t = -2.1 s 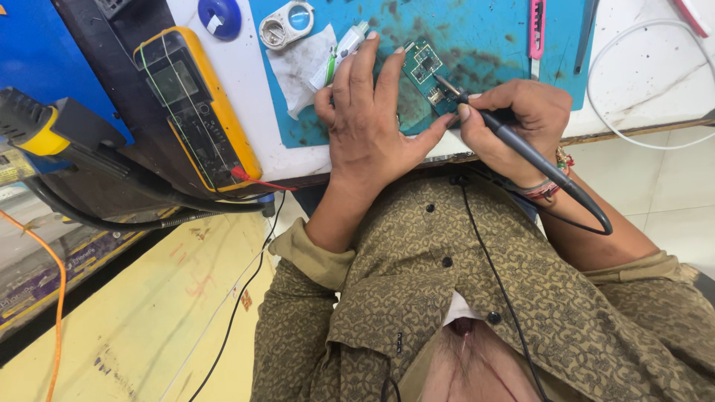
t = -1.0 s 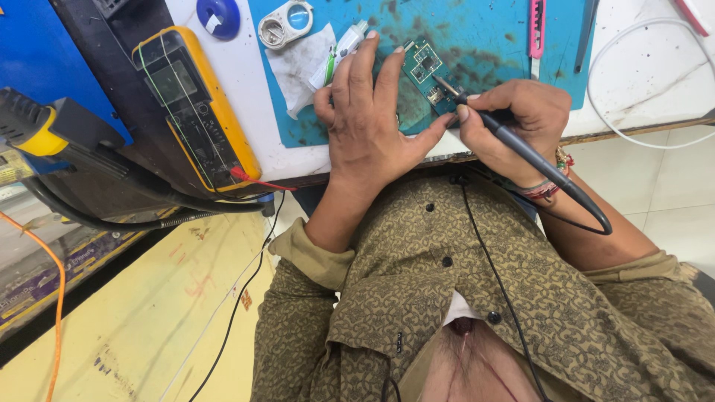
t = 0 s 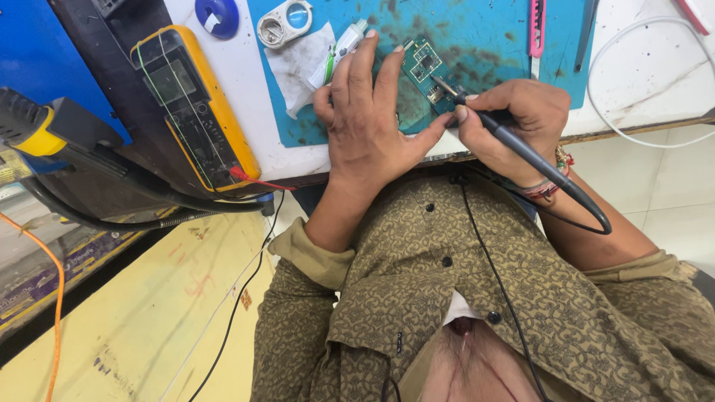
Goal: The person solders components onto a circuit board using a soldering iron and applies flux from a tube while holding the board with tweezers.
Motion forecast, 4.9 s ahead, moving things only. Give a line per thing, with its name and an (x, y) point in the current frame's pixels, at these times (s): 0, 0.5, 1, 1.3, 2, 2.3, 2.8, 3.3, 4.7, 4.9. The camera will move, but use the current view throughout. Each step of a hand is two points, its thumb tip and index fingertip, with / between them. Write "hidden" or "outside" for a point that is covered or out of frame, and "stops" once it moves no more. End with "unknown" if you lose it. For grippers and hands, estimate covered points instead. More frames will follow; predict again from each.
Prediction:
black soldering iron: (512, 141) (512, 142) (542, 128) (537, 126) (570, 144) (537, 149) (518, 136) (513, 138) stops
left hand: (447, 122)/(397, 52) (447, 123)/(397, 50) (449, 119)/(398, 52) (448, 120)/(396, 53) (461, 116)/(399, 59) (421, 133)/(412, 67) (425, 114)/(405, 70) stops
right hand: (461, 107)/(474, 104) (460, 110)/(474, 107) (495, 84)/(507, 84) (490, 77)/(499, 71) (524, 96)/(527, 96) (492, 107)/(500, 98) (461, 97)/(474, 96) (456, 100)/(470, 97) (470, 95)/(484, 92) (470, 97)/(486, 92)

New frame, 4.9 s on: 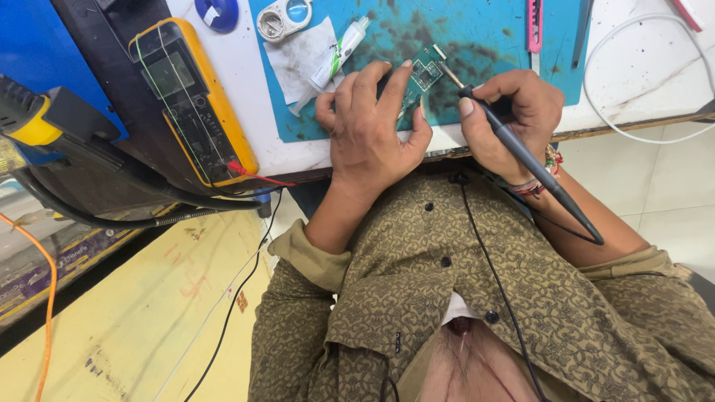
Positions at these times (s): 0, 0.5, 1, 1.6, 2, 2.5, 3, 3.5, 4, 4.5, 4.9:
black soldering iron: (513, 143) (514, 144) (512, 139) (548, 109) (585, 73) (580, 99) (532, 92) (563, 90) (551, 95) (548, 98) (539, 91)
white and green flux tube: (338, 56) (338, 56) (338, 56) (339, 53) (340, 54) (356, 58) (375, 69) (367, 64) stops
metal tweezers: (582, 31) (582, 31) (582, 31) (582, 31) (567, 28) (549, 25) (472, 32) (482, 26) (470, 45) stops
left hand: (421, 114)/(405, 65) (420, 112)/(407, 60) (411, 108)/(399, 70) (350, 72)/(326, 42) (348, 71)/(321, 48) (357, 73)/(337, 50) (373, 87)/(357, 59) (368, 82)/(349, 56) stops
right hand: (469, 97)/(485, 92) (470, 97)/(488, 92) (471, 93)/(488, 83) (524, 62)/(538, 38) (598, 34)/(606, 30) (560, 28)/(593, 14) (481, 40)/(509, 12) (524, 24)/(556, 17) (510, 35)/(546, 26) (507, 39)/(545, 27) (505, 48)/(540, 37)

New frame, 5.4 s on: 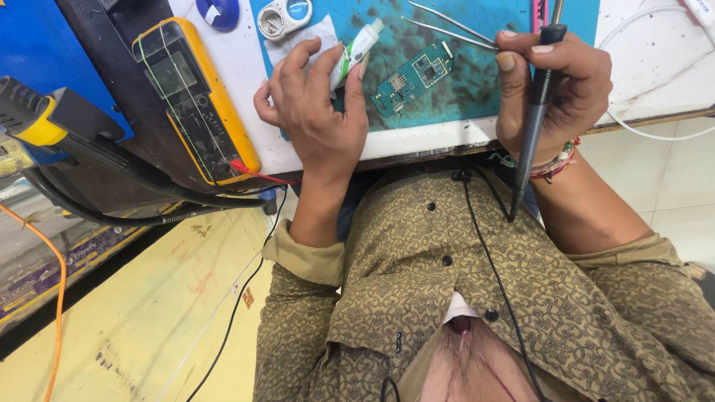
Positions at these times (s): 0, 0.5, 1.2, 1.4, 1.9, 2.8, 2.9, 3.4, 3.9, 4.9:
black soldering iron: (538, 103) (500, 128) (556, 130) (527, 139) (507, 149) stops
green circuit board: (413, 78) (413, 78) (413, 78) (413, 78) (427, 60) stops
metal tweezers: (467, 33) (441, 70) (380, 94) (398, 87) stops
left hand: (361, 70)/(339, 49) (434, 87)/(423, 71) (413, 92)/(392, 78) (427, 80)/(405, 71) (432, 73)/(411, 63) stops
right hand: (508, 52)/(545, 49) (470, 94)/(485, 99) (534, 112)/(557, 71) (498, 103)/(513, 94) (469, 111)/(489, 104) stops

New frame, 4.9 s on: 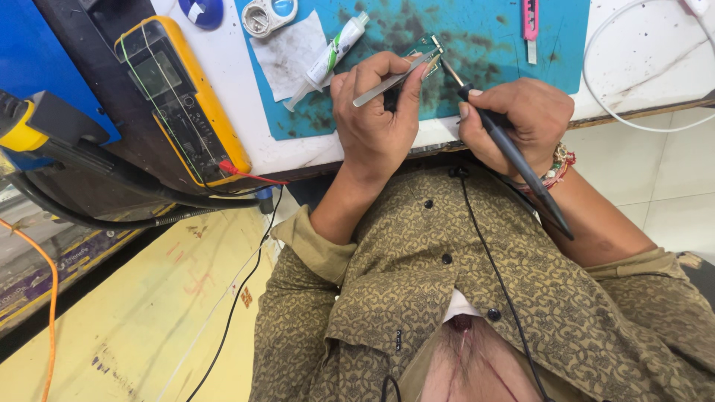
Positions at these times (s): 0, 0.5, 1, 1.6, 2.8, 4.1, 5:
right hand: (464, 106)/(479, 98) (468, 109)/(485, 103) (465, 110)/(483, 104) (463, 111)/(480, 105) (459, 114)/(474, 111) stops

